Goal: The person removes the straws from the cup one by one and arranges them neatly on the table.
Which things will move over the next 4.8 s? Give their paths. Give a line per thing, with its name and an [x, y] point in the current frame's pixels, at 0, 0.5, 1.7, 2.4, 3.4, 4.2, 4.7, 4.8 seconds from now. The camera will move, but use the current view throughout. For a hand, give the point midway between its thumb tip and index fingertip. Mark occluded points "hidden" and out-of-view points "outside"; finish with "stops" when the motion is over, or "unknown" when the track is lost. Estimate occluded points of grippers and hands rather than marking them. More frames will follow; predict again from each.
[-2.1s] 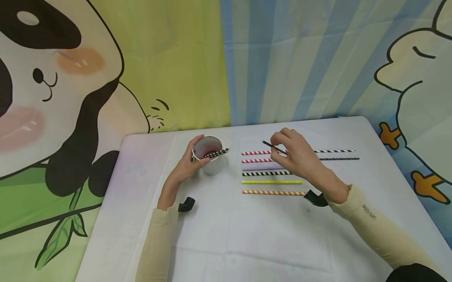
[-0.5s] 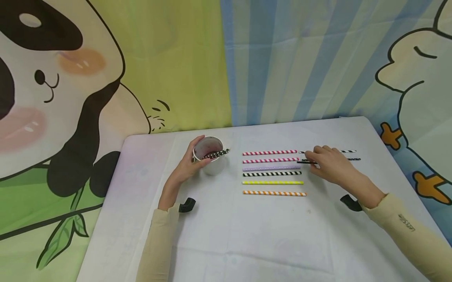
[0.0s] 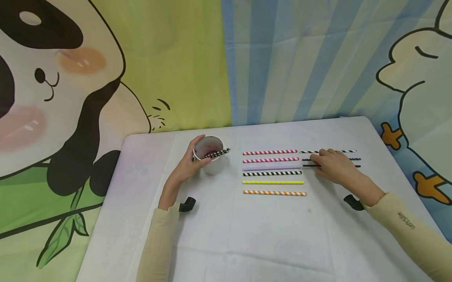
right hand: [315, 166] [316, 167] [319, 167] [313, 164] [294, 161] [280, 155] [267, 149] [263, 149]

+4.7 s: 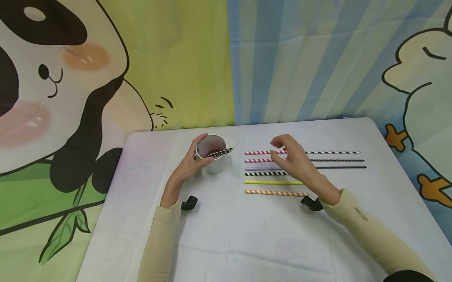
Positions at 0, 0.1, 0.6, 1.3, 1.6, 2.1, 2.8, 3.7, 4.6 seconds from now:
black and white striped straw: [220, 152] [220, 152] [220, 152] [220, 152] [221, 152] [221, 151] [224, 151] [229, 144] [247, 134]
right hand: [270, 149] [266, 149] [251, 148] [228, 152] [224, 152] [224, 151] [225, 150] [233, 140] [245, 130]

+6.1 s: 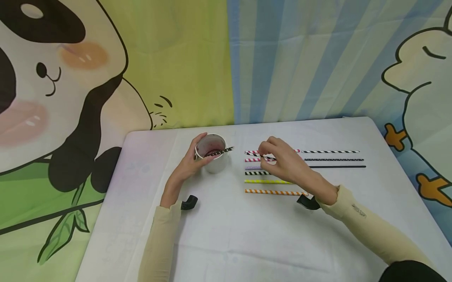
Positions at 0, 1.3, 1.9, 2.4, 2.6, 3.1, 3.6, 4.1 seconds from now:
black and white striped straw: [267, 157] [313, 163] [334, 169] [341, 173] stops
right hand: [262, 159] [299, 166] [318, 172] [324, 175] [324, 174] [324, 175] [321, 172] [304, 165]

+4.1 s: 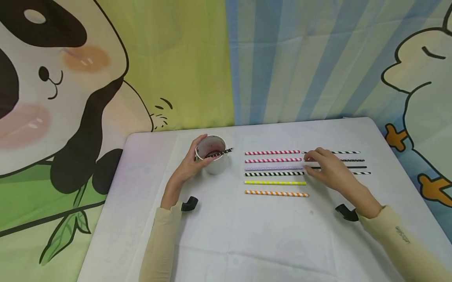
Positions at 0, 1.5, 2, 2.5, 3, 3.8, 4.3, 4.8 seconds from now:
black straw with fine white pattern: hidden [219, 153] [219, 153] [220, 152] [221, 152] [227, 146] [229, 142] [234, 138]
right hand: [304, 166] [244, 152] [227, 151] [224, 151] [224, 150] [227, 145] [231, 140] [238, 136]

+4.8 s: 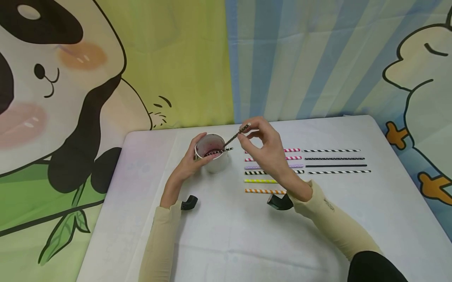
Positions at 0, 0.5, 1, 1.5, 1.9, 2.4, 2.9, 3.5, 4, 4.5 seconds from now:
black straw with fine white pattern: [234, 137] [243, 136] [250, 141] [262, 157] [270, 161] [284, 164] [304, 168] [326, 177] [341, 182] [343, 184]
right hand: [238, 135] [245, 134] [249, 141] [253, 155] [259, 161] [272, 166] [292, 170] [313, 179] [324, 183] [325, 185]

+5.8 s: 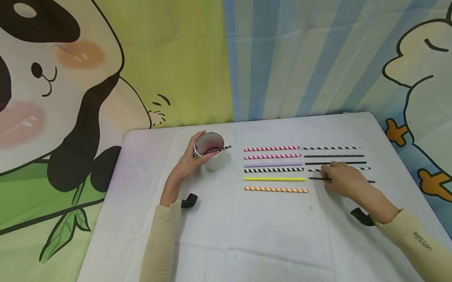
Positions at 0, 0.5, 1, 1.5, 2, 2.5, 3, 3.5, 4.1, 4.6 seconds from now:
black straw with fine white pattern: [341, 180] [339, 181] [340, 181] [339, 184] [340, 182] [338, 179] [323, 180] stops
right hand: [326, 182] [325, 184] [326, 184] [325, 185] [325, 183] [324, 181] [320, 178] [313, 170] [298, 162] [280, 156]

